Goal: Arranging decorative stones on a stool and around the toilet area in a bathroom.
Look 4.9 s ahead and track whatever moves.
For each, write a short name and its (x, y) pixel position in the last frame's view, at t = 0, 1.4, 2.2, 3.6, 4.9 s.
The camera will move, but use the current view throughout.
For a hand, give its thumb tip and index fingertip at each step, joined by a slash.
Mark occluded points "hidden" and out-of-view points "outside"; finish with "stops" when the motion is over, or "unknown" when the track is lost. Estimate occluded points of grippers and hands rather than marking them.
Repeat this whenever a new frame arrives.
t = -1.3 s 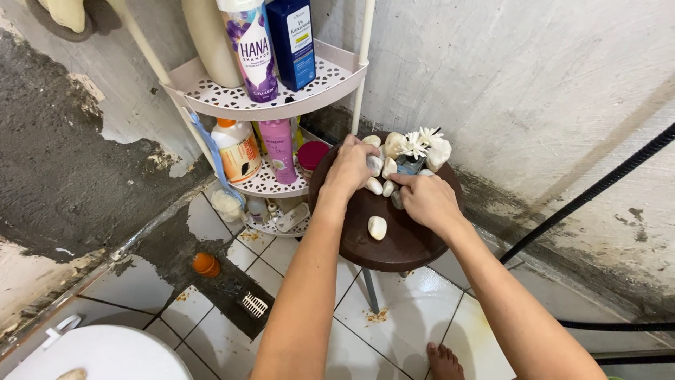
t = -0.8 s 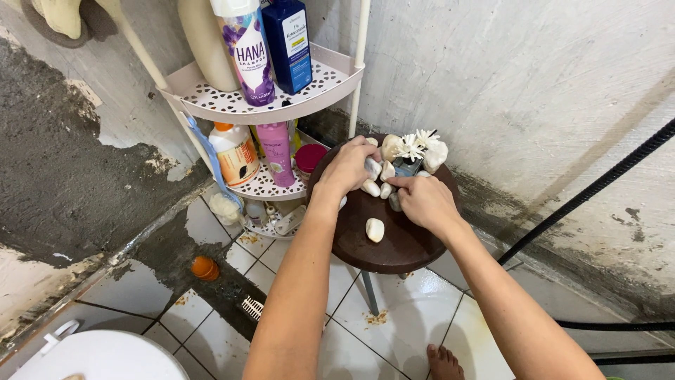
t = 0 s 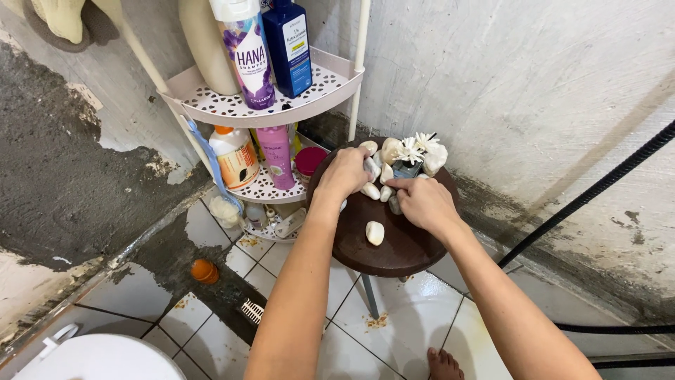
left hand: (370, 176)/(369, 152) (363, 166)/(356, 169) (369, 168)/(355, 170) (368, 169)/(355, 159) (375, 173)/(365, 154)
right hand: (404, 193)/(388, 184) (405, 191)/(390, 183) (405, 191)/(389, 182) (400, 190)/(387, 180) (384, 167)/(392, 169)

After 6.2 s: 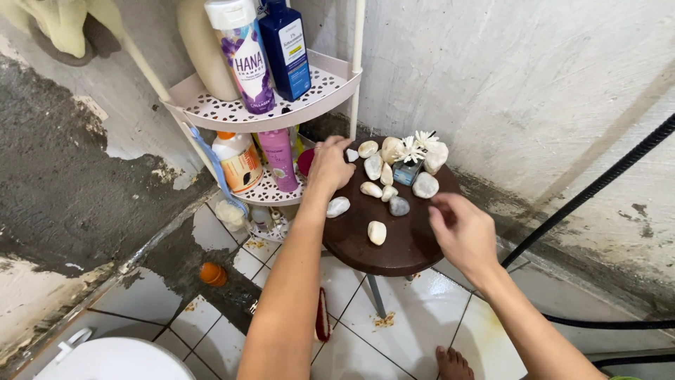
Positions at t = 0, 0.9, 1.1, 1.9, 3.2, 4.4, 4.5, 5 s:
small white triangular stone: (351, 155) (369, 161) stops
left hand: (351, 164)/(347, 142) (369, 168)/(363, 153) (370, 166)/(369, 150) (369, 147)/(364, 135) (364, 151)/(365, 137) (360, 148)/(366, 141) (360, 147)/(366, 140) (371, 147)/(359, 147)
right hand: (432, 209)/(436, 197) (452, 238)/(451, 230) stops

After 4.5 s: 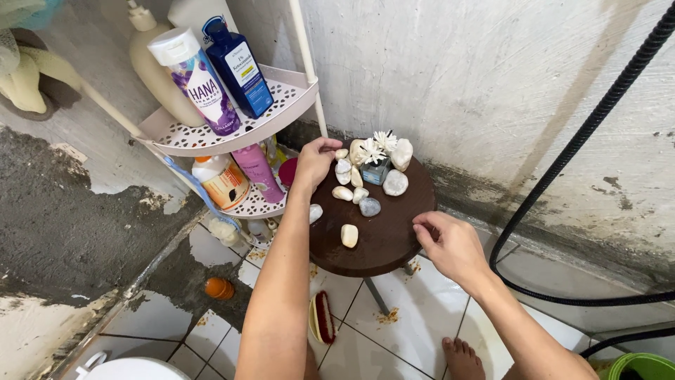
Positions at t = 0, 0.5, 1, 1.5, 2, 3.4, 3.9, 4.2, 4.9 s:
pale grey oval stone: (314, 213) (314, 213) (314, 213) (314, 213) (314, 213) (322, 217) (332, 218) hidden hidden
left hand: (334, 152)/(339, 145) (343, 151)/(333, 152) (335, 160)/(341, 141) (340, 156)/(344, 144) (339, 154)/(343, 146) (325, 227)/(317, 204) (332, 229)/(328, 202) (343, 208)/(337, 183) (344, 200)/(343, 187)
right hand: (417, 228)/(417, 220) (418, 228)/(417, 219) (418, 227)/(418, 220) (419, 228)/(419, 221) (418, 227)/(418, 220) (384, 242)/(384, 235) (353, 213)/(365, 190) (352, 202)/(360, 190) (363, 210)/(370, 197)

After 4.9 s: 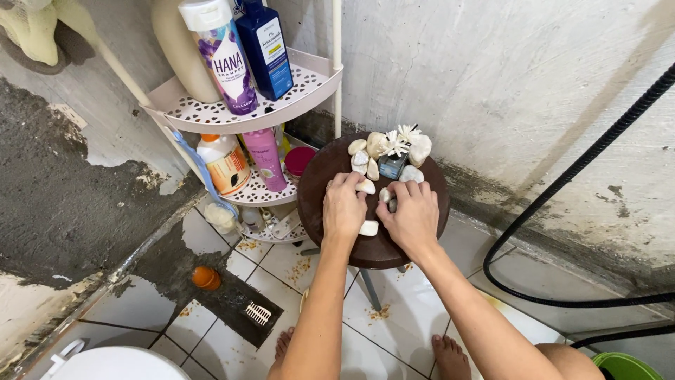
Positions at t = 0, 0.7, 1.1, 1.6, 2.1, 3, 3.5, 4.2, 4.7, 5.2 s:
cream rectangular stone: (368, 228) (368, 228) (368, 228) (368, 228) (369, 227) (396, 189) (390, 184) stops
dark grey round stone: (392, 205) (392, 205) (392, 204) (394, 205) (407, 212) (409, 213) (410, 213) (410, 215) (411, 214) (432, 170)
pale grey oval stone: hidden hidden hidden (347, 204) (348, 206) (377, 173) (374, 177) (369, 182) (346, 208) (346, 207)
small off-white stone: (385, 194) (384, 194) (383, 194) (386, 194) (386, 194) (392, 213) stops
left hand: (361, 192)/(361, 178) (358, 186)/(353, 172) (363, 187)/(355, 173) (341, 194)/(329, 181) (372, 250)/(369, 220) (395, 194)/(401, 179) (389, 192)/(385, 165) (380, 191)/(373, 175) (353, 218)/(337, 194) (346, 219)/(340, 197)
right hand: (381, 203)/(390, 190) (379, 203)/(387, 190) (379, 203)/(387, 189) (380, 209)/(394, 184) (397, 218)/(404, 194) (394, 226)/(396, 206) (393, 225)/(395, 205) (401, 230)/(406, 191) (415, 226)/(412, 204) (434, 178)/(437, 160)

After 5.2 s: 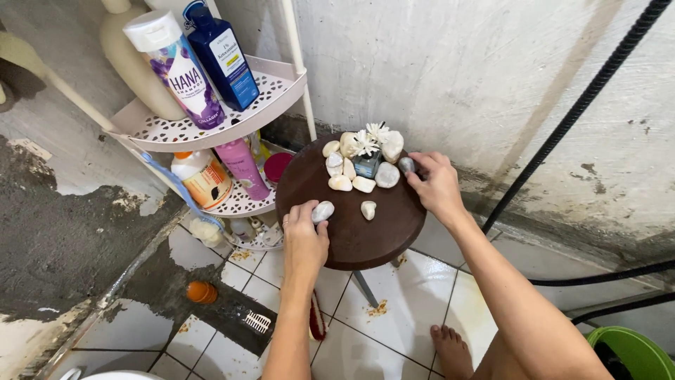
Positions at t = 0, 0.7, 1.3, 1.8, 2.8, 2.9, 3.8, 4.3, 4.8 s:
pale grey oval stone: (323, 211) (341, 203) (346, 206) (352, 209) (388, 171) (389, 170) stops
small off-white stone: (368, 210) (366, 207) (402, 194) (404, 186) (404, 182) stops
left hand: (323, 223)/(316, 202) (340, 215)/(334, 197) (344, 216)/(335, 196) (350, 218)/(344, 197) (395, 178)/(381, 173) (396, 177)/(381, 172) (396, 185)/(372, 176) (344, 193)/(337, 172) (343, 190)/(333, 179)
right hand: (409, 174)/(411, 155) (366, 219)/(363, 195) (400, 201)/(401, 184) (405, 197)/(416, 169) (406, 195)/(414, 173) (407, 193)/(414, 172) (401, 188)/(416, 171) (397, 186)/(415, 163) (398, 186)/(416, 163)

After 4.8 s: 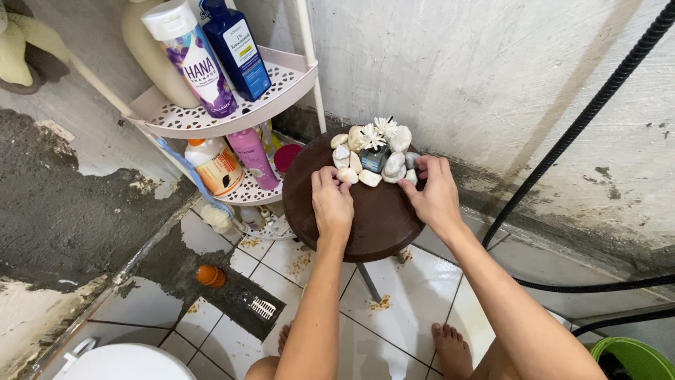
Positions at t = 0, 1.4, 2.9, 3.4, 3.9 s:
small off-white stone: (410, 177) hidden hidden hidden (392, 184)
large cream stone: hidden outside (124, 362) (137, 338) (276, 229)
left hand: (346, 184)/(337, 173) outside (128, 369)/(106, 363) (140, 344)/(125, 327) (260, 232)/(236, 217)
right hand: (401, 182)/(420, 160) (236, 352)/(235, 342) outside/(151, 377) (147, 338)/(153, 309) (284, 237)/(284, 230)

